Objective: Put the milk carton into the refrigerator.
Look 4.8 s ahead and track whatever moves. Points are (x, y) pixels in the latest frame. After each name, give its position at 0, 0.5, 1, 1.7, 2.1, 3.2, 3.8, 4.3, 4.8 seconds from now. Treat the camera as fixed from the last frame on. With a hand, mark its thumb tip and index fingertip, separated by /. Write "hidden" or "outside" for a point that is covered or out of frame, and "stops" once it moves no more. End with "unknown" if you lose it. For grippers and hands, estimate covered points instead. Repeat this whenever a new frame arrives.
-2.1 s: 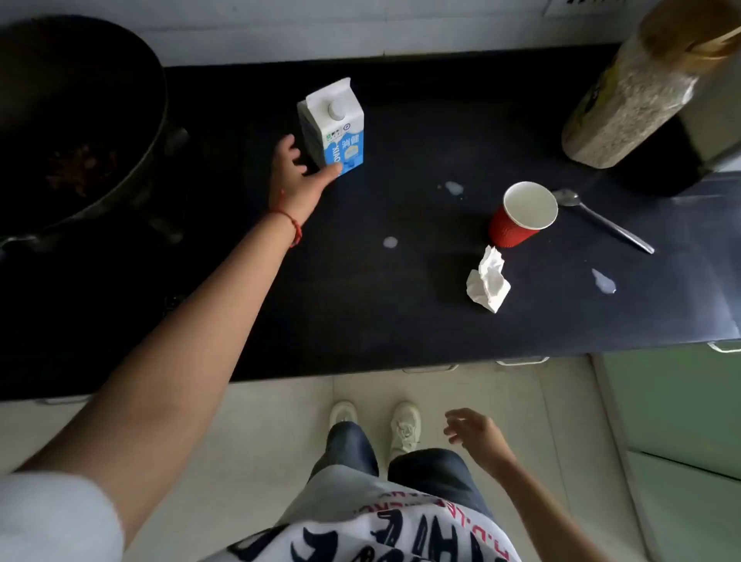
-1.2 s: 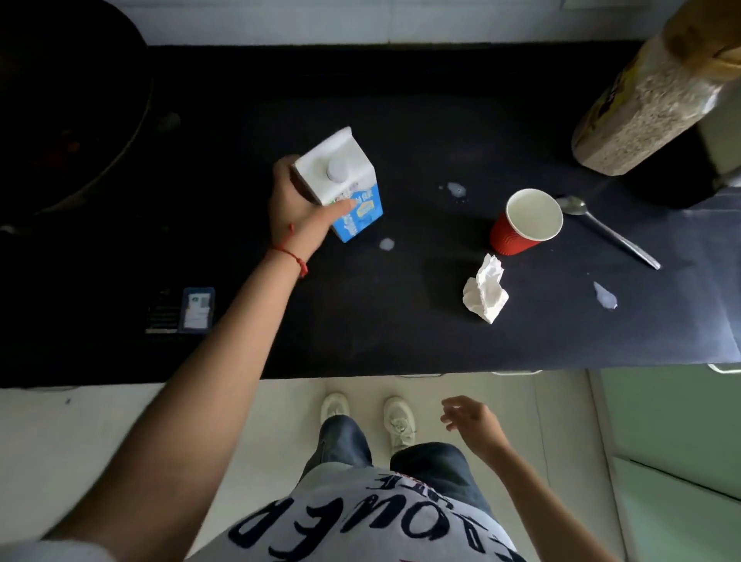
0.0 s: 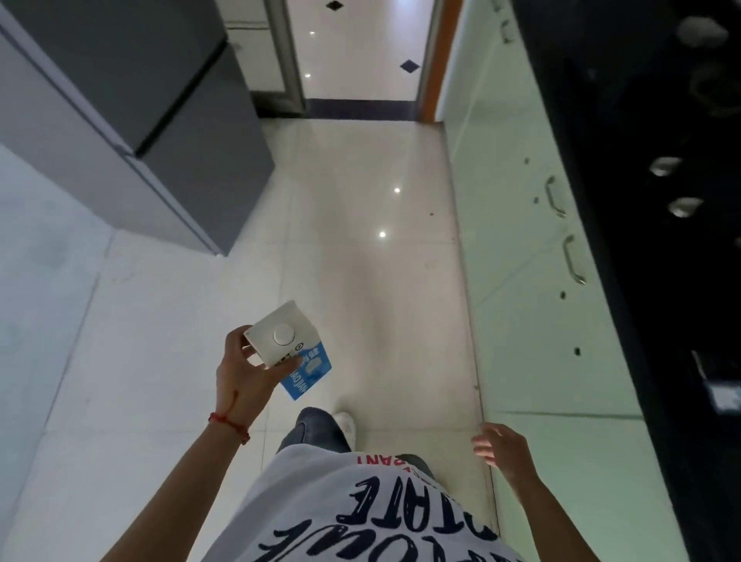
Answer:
blue and white milk carton: (291, 349) (189, 231) (85, 210) outside outside outside outside outside outside
gray upper refrigerator door: (127, 58) (127, 58) (127, 58) (127, 58) outside outside outside outside outside
left hand: (296, 354)/(262, 329) (198, 237)/(157, 228) (99, 213)/(42, 222) outside outside outside outside outside outside
right hand: (483, 431)/(477, 427) (379, 279)/(378, 286) (228, 151)/(227, 156) outside outside outside outside outside outside

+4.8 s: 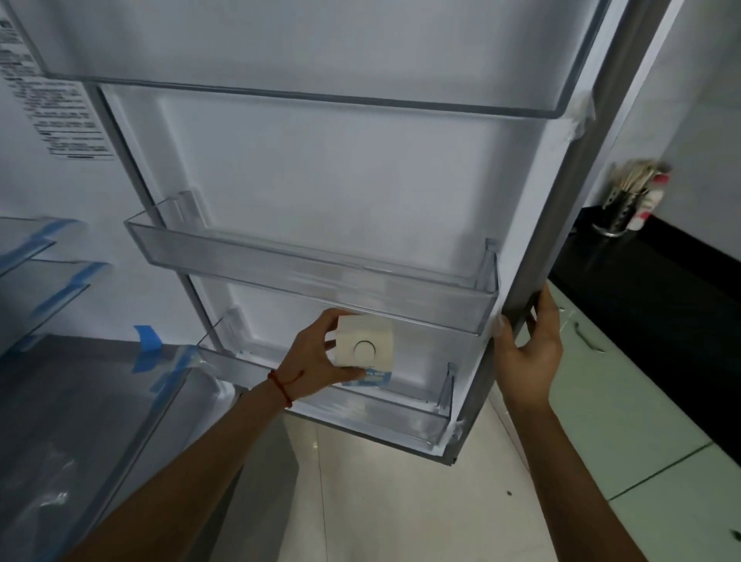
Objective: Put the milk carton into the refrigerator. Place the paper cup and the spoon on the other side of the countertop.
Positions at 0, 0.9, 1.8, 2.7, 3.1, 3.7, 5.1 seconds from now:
blue and white milk carton: (365, 351) (356, 375) (356, 375) hidden hidden hidden hidden
gray upper refrigerator door: (353, 209) (350, 219) (324, 308) outside (14, 306) outside hidden
left hand: (367, 375)/(363, 318) (346, 388)/(333, 369) outside/(286, 536) outside outside outside outside
right hand: (499, 314)/(538, 276) (497, 325)/(542, 285) outside/(480, 512) outside outside outside unknown

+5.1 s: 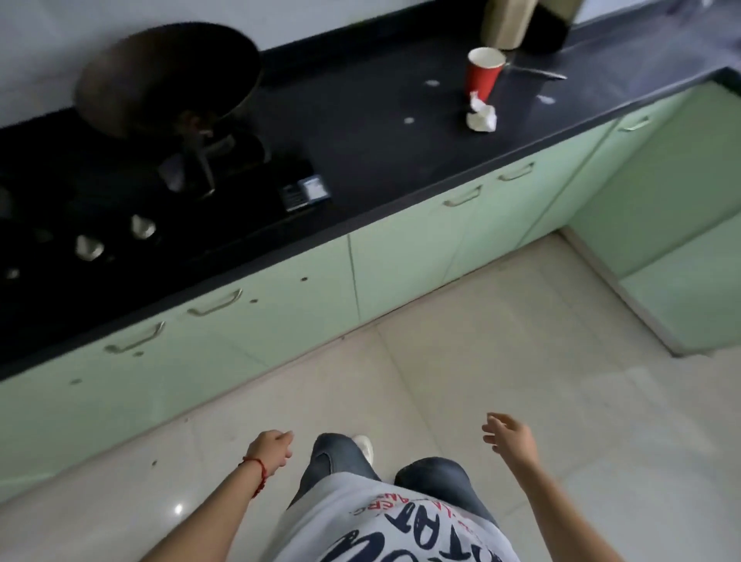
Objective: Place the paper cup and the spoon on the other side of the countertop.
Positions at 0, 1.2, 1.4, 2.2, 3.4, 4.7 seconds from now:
red paper cup: (484, 72) (484, 72) (484, 72) (484, 72) (487, 62) (593, 323)
metal spoon: (533, 71) (533, 71) (533, 71) (533, 71) (493, 78) (524, 201)
left hand: (290, 435)/(290, 449) (456, 253)/(454, 267) (478, 227)/(482, 236) (558, 76)/(549, 86) (509, 62)/(476, 49) (596, 293)/(593, 336)
right hand: (489, 422)/(484, 420) (611, 250)/(605, 250) (618, 223)/(610, 222) (575, 69)/(574, 62) (504, 67)/(496, 62) (513, 186)/(516, 192)

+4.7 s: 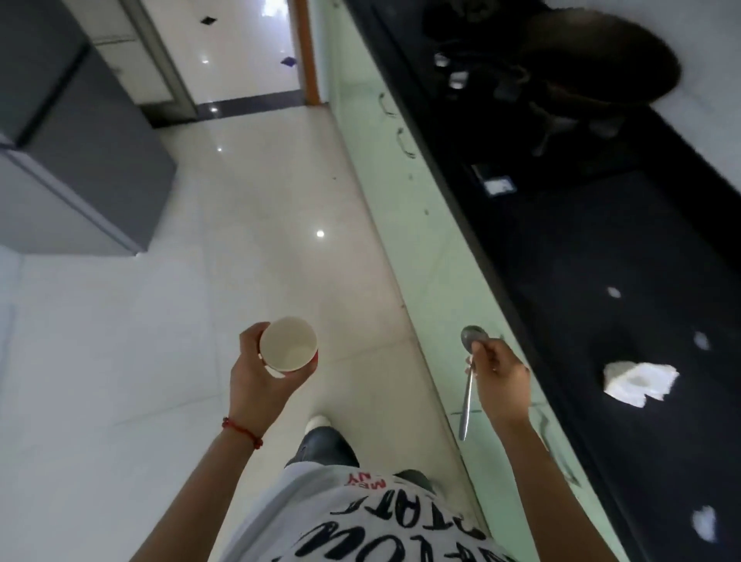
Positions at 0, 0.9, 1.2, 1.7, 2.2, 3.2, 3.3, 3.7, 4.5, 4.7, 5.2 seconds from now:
red paper cup: (289, 348) (183, 153) (161, 123) (164, 40) outside outside outside outside outside stops
metal spoon: (469, 380) (327, 175) (287, 112) (269, 58) outside outside outside outside outside outside outside
left hand: (317, 361)/(273, 325) (203, 156)/(163, 137) (181, 123)/(142, 109) (180, 38)/(152, 28) outside outside outside outside outside stops
right hand: (477, 345)/(469, 349) (324, 146)/(320, 152) (281, 85)/(276, 87) (263, 30)/(262, 36) outside outside outside outside outside outside outside

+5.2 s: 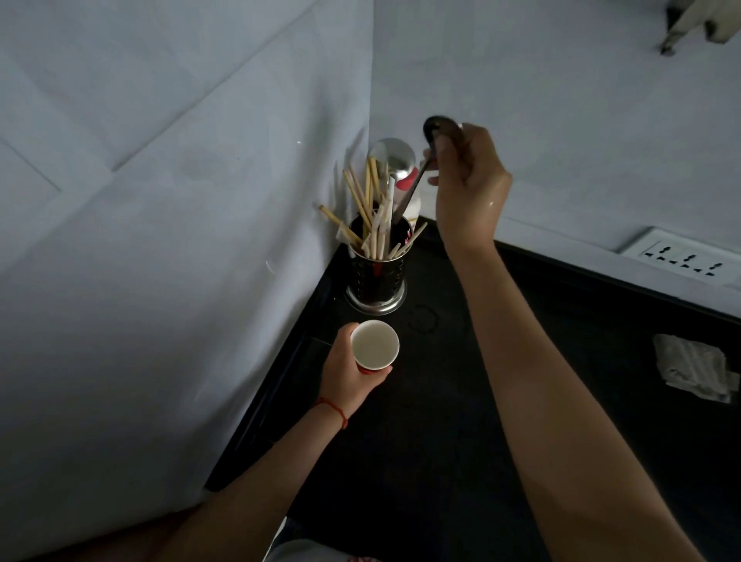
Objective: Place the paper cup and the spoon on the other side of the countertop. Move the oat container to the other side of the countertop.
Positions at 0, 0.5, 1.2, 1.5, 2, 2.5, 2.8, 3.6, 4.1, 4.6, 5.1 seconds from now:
red paper cup: (375, 348) (375, 347) (459, 284) (458, 254) (454, 258) (454, 258) (454, 258) hidden hidden hidden hidden
metal spoon: (420, 173) (400, 233) (395, 226) (395, 226) (395, 226) (395, 226) (395, 226) hidden hidden hidden hidden
left hand: (393, 367)/(364, 325) (392, 367)/(365, 325) (472, 305)/(447, 266) (470, 273)/(444, 240) (456, 295)/(431, 264) (444, 405)/(443, 393) (475, 467)/(479, 455) outside outside outside outside
right hand: (447, 141)/(437, 132) (399, 228)/(404, 225) (480, 355)/(501, 337) (480, 353)/(500, 335) (480, 354)/(500, 335) (535, 452)/(548, 426) outside outside outside unknown

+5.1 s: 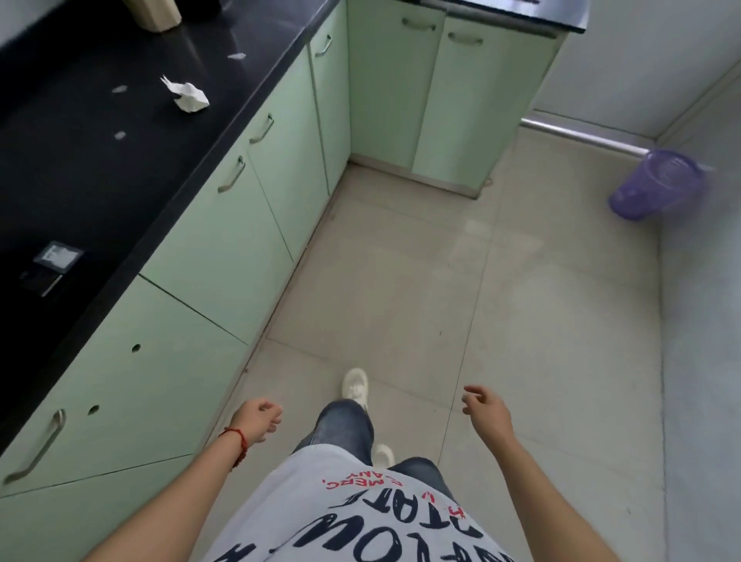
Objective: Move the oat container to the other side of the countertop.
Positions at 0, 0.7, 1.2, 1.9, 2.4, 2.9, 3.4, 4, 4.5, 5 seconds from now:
oat container with gold lid: (154, 14) (154, 14) (154, 14) (154, 14) outside (143, 22) (147, 29) outside (161, 83) (267, 260)
left hand: (280, 410)/(281, 415) (325, 183)/(328, 183) (311, 165)/(316, 160) outside outside outside outside outside outside/(142, 46) (270, 184)/(270, 257)
right hand: (466, 396)/(461, 389) (450, 215)/(447, 218) (409, 108)/(404, 113) outside outside outside outside outside outside (258, 145)/(216, 208)

